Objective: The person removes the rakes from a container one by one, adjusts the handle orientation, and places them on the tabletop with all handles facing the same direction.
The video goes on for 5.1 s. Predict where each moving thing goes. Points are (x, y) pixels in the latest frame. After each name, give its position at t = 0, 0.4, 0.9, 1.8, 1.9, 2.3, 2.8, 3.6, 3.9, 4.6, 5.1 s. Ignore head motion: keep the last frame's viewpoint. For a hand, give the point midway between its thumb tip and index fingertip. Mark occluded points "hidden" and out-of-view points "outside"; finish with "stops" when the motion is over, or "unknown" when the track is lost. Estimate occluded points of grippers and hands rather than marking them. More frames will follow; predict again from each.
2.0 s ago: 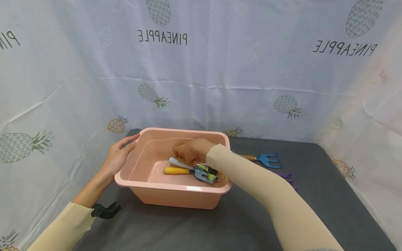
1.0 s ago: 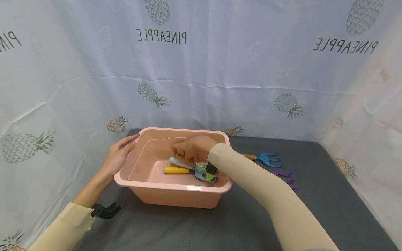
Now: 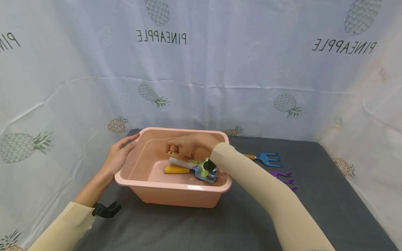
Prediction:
green rake with wooden handle: (192, 161) (192, 156) (197, 147) (212, 141) (216, 140) (229, 142) (250, 145) (273, 171) (271, 182) (270, 202) (269, 203)
right hand: (173, 156) (173, 151) (174, 144) (188, 138) (190, 138) (203, 139) (225, 142) (251, 167) (250, 178) (250, 199) (248, 201)

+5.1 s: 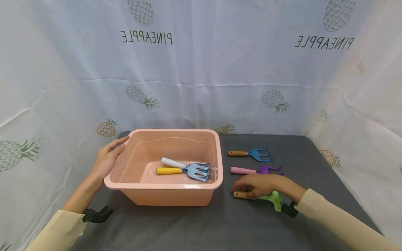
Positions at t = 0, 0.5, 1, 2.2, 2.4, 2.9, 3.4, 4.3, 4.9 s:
right hand: (239, 197) (240, 198) (240, 198) (242, 197) (244, 190) (241, 171) (220, 145) (166, 144) (161, 155)

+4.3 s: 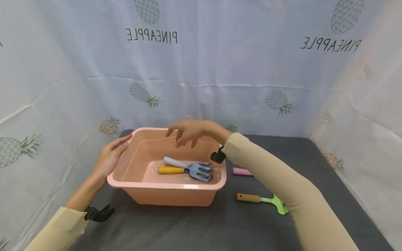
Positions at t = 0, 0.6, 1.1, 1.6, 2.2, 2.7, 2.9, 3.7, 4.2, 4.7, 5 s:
pale blue rake with whitish handle: (188, 167) (188, 167) (188, 167) (188, 167) (187, 166) (187, 166) (187, 167) (186, 166) (184, 164) (181, 161) (179, 159)
right hand: (169, 143) (165, 154) (162, 160) (162, 162) (163, 165) (165, 165) (166, 166) (166, 163) (164, 160) (159, 157) (156, 155)

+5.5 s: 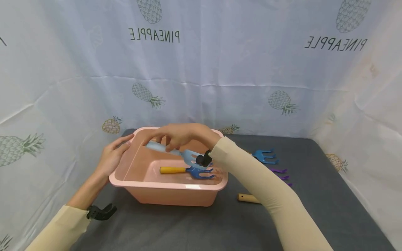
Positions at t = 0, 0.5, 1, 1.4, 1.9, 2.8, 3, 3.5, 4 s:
pale blue rake with whitish handle: (179, 153) (188, 143) (220, 146) (249, 149) (276, 152) (301, 164) (303, 165) (303, 169) (302, 170)
right hand: (152, 148) (160, 142) (194, 144) (223, 145) (254, 149) (283, 159) (284, 161) (285, 166) (285, 166)

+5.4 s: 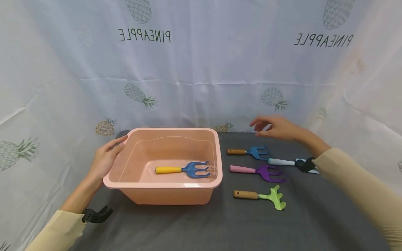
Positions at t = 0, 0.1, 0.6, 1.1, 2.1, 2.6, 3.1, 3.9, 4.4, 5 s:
right hand: (254, 131) (248, 129) (204, 128) (167, 137) (156, 156) (156, 163) (159, 164) (160, 170) (163, 172) (164, 171)

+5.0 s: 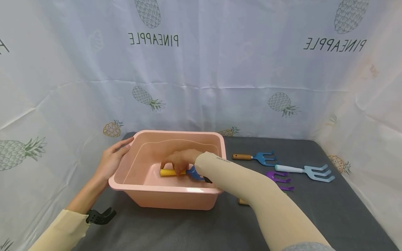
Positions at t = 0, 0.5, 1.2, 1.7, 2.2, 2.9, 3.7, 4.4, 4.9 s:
dark blue rake with yellow handle: (187, 172) (185, 169) (184, 166) (183, 166) (182, 164) (181, 164) (178, 161) (182, 152) (187, 145)
right hand: (168, 174) (166, 171) (165, 168) (164, 167) (163, 165) (161, 165) (156, 161) (158, 151) (161, 143)

